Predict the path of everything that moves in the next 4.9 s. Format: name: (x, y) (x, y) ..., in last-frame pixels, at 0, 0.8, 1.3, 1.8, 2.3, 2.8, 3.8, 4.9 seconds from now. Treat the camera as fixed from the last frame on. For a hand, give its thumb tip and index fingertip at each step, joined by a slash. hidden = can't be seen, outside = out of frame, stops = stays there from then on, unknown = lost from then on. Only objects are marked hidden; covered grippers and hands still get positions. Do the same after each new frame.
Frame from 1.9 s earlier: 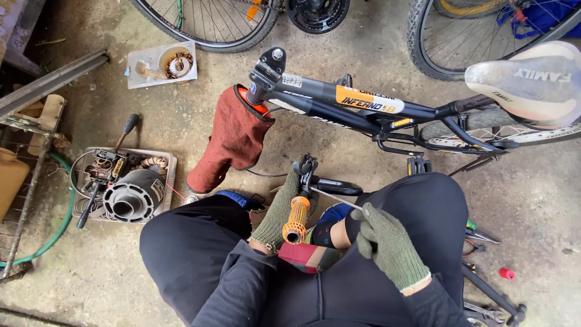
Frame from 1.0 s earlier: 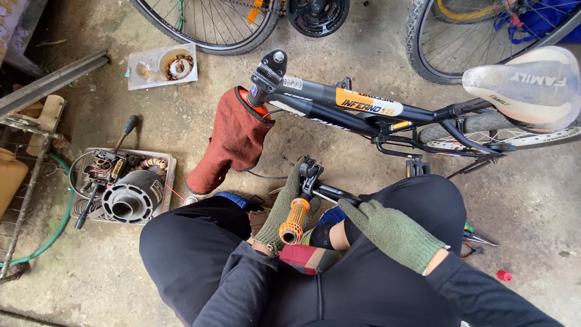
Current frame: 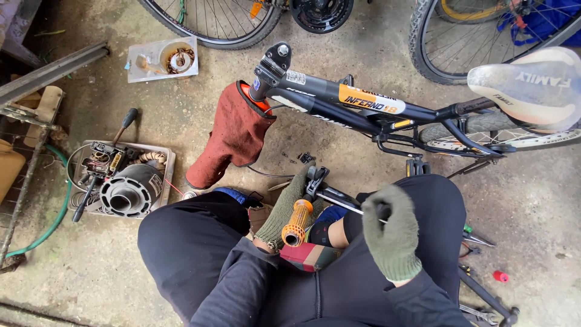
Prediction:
black handlebar with orange grip: (305, 201) (300, 198) (300, 197) (298, 198) (298, 195) (299, 198) (294, 193) (299, 197)
long silver hex key: (349, 206) (336, 200) (332, 200) (328, 197) (332, 209) (327, 206) (330, 207) (332, 199)
left hand: (320, 209)/(314, 166) (312, 204)/(312, 173) (312, 204)/(310, 166) (311, 204)/(309, 169) (312, 200)/(306, 168) (315, 207)/(313, 170) (309, 196)/(304, 165) (300, 201)/(300, 167)
right hand: (369, 203)/(387, 187) (365, 199)/(360, 214) (340, 230)/(346, 205) (373, 200)/(354, 203) (337, 227)/(341, 204) (344, 215)/(340, 208) (330, 218)/(340, 205) (363, 213)/(346, 213)

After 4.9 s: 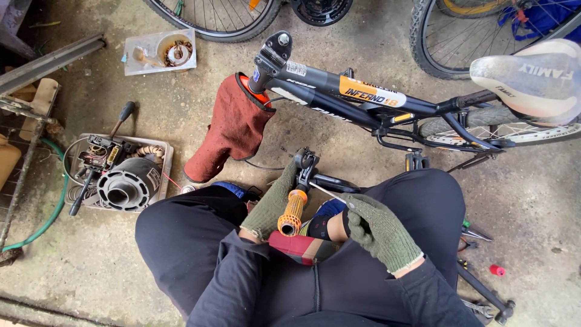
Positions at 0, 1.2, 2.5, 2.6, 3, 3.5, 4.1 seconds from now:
black handlebar with orange grip: (299, 192) (306, 194) (307, 202) stops
long silver hex key: (331, 194) (336, 191) (339, 185) (338, 189) (337, 176) (336, 163) (336, 168)
left hand: (299, 196)/(300, 161) (308, 177)/(309, 168) (308, 212)/(318, 168) (310, 207)/(315, 171) (311, 200)/(310, 170) (307, 187)/(308, 166) (316, 193)/(318, 158)
right hand: (362, 208)/(345, 208) (347, 206)/(352, 195) (353, 197)/(355, 182) (349, 199)/(355, 181) (343, 179)/(354, 161) (343, 182)/(345, 170) (336, 169)/(346, 167)

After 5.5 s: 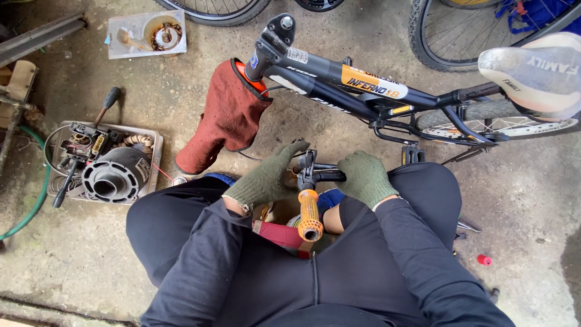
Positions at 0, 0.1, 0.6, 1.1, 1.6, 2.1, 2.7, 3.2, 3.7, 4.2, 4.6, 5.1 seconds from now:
black handlebar with orange grip: (308, 191) (311, 192) (309, 204) (317, 205) (319, 200) (315, 190) (326, 158) (324, 164) (317, 166) (316, 167) (315, 175) (319, 184)
left hand: (302, 191)/(305, 142) (294, 186)/(299, 139) (306, 197)/(317, 146) (317, 192)/(315, 142) (318, 202)/(322, 172) (322, 186)/(324, 156) (318, 161)/(311, 138) (302, 161)/(326, 123) (325, 132)/(339, 130) (322, 131)/(339, 133) (318, 141)/(338, 134) (315, 157)/(327, 159)
right hand: (336, 181)/(343, 169) (336, 181)/(346, 171) (332, 173)/(336, 166) (343, 175)/(347, 165) (338, 174)/(347, 165) (338, 169)/(346, 162) (344, 158)/(353, 152) (342, 159)/(350, 150) (341, 162)/(347, 158) (340, 162)/(342, 154) (338, 168)/(342, 160) (340, 170)/(342, 164)

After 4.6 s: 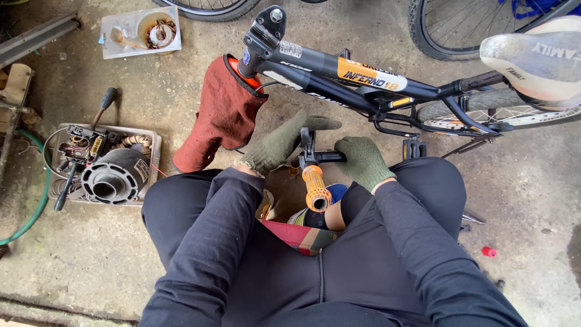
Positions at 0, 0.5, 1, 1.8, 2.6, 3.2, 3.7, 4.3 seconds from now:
black handlebar with orange grip: (312, 167) (317, 176) (300, 170) (303, 174) (314, 168) (299, 183) (304, 185) (306, 181)
left hand: (312, 131)/(332, 124) (309, 148)/(322, 150) (335, 144)/(339, 148) (305, 131)/(311, 122) (316, 117)/(308, 132) (292, 122)/(302, 154) (314, 147)/(306, 133) (291, 125)/(298, 133)
right hand: (336, 159)/(340, 151) (338, 161)/(340, 155) (330, 158)/(336, 153) (329, 161)/(334, 153) (325, 156)/(330, 156) (326, 153)/(329, 153) (326, 155)/(336, 154) (332, 151)/(339, 152)

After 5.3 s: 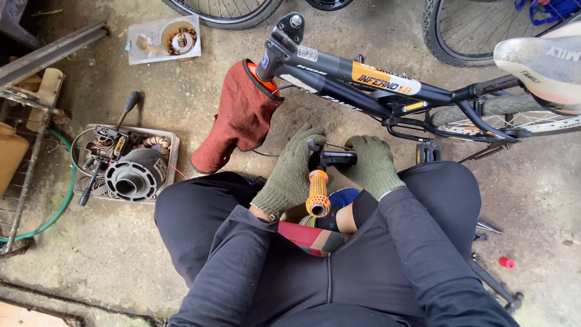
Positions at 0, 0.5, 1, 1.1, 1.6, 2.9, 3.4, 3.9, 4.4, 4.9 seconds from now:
long silver hex key: (337, 146) (347, 157) (385, 139) (378, 144) (367, 136) (348, 120) (350, 131) (366, 147) (347, 171) (329, 195)
left hand: (336, 164)/(329, 135) (328, 181)/(328, 140) (332, 172)/(326, 132) (333, 169)/(327, 130) (337, 174)/(327, 133) (336, 185)/(327, 137) (332, 181)/(331, 144) (327, 180)/(328, 142) (330, 174)/(326, 137) (323, 180)/(322, 139)
right hand: (342, 165)/(350, 149) (359, 177)/(368, 157) (374, 152)/(372, 141) (376, 156)/(370, 143) (355, 150)/(350, 156) (343, 140)/(333, 144) (337, 150)/(339, 143) (355, 157)/(350, 147) (341, 176)/(336, 162) (340, 186)/(327, 165)

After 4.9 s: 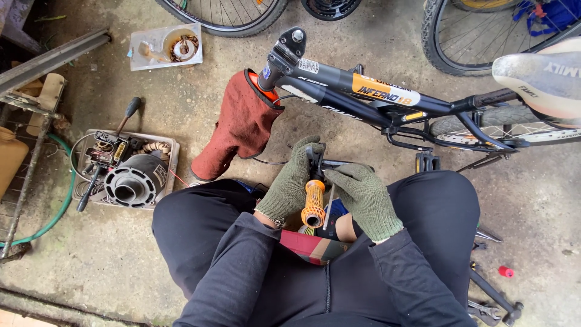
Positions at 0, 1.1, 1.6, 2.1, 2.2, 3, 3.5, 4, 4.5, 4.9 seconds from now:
black handlebar with orange grip: (315, 181) (322, 191) (320, 190) (318, 188) (322, 186) (331, 188) stops
long silver hex key: (330, 203) (345, 145) (352, 145) (347, 141) (349, 139) (355, 139) (372, 144) (358, 193) (341, 205) (339, 203)
left hand: (324, 188)/(323, 147) (333, 189)/(326, 151) (330, 200)/(331, 152) (326, 197)/(329, 146) (324, 196)/(331, 148) (345, 189)/(345, 154) (349, 183)/(347, 149) (345, 173)/(339, 142) (341, 179)/(333, 146) (341, 185)/(333, 147)
right hand: (341, 194)/(328, 173) (338, 174)/(341, 169) (343, 173)/(339, 172) (341, 171)/(336, 166) (342, 169)/(337, 164) (339, 170)/(341, 162) (349, 170)/(351, 164) (349, 185)/(345, 170) (346, 191)/(337, 173) (344, 197)/(335, 173)

